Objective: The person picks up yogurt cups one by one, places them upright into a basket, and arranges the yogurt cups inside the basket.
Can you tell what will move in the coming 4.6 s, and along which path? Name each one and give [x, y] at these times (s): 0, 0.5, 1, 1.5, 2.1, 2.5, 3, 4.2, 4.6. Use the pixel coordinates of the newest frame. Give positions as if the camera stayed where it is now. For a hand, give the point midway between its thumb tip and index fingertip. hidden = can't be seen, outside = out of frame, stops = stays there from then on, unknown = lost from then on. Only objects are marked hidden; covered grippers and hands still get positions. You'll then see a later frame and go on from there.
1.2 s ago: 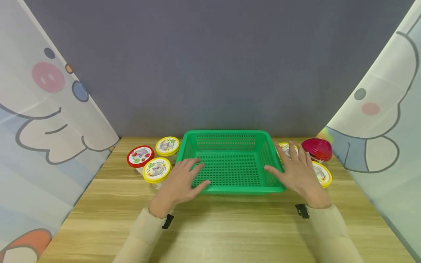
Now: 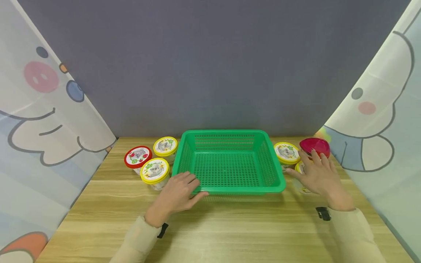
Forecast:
yogurt cup with yellow-rimmed lid: [305, 180] [305, 180] [305, 180] [300, 177] [299, 172] [294, 164] [288, 154] [266, 138] [260, 138]
right hand: [296, 160] [299, 163] [301, 168] [302, 166] [303, 164] [299, 156] [296, 147] [264, 129] [255, 130]

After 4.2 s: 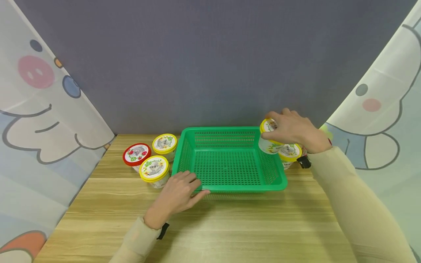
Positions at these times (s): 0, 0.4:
right hand: [266, 127] [257, 127]

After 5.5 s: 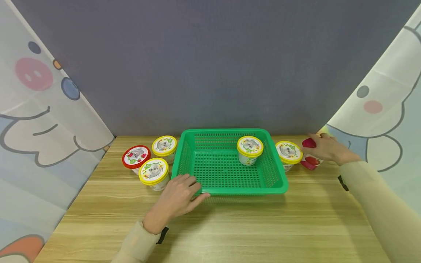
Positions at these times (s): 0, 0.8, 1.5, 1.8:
strawberry yogurt cup with magenta lid: [312, 154] [315, 152] [315, 138] [307, 134]
right hand: [309, 142] [312, 139] [313, 125] [304, 119]

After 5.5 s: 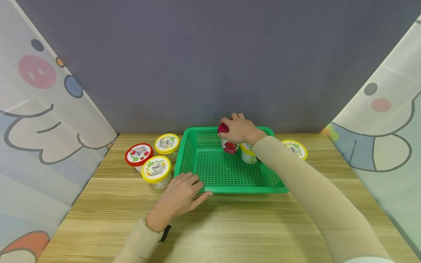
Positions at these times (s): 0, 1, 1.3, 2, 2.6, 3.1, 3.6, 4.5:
right hand: [219, 129] [217, 137] stops

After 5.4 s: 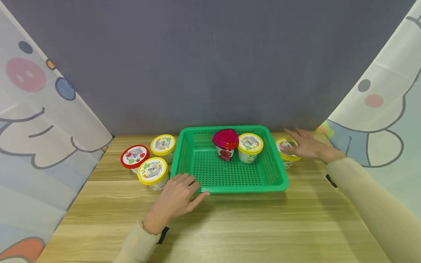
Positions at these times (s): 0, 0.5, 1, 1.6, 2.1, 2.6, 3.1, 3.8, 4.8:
yogurt cup with yellow-rimmed lid: [289, 152] [289, 152] [285, 151] [286, 151] [284, 150] [287, 148] [290, 143] [289, 139] [287, 133]
right hand: [286, 139] [285, 146] [281, 148] [279, 149] [278, 148] [282, 145] [283, 140] [283, 134] [281, 127]

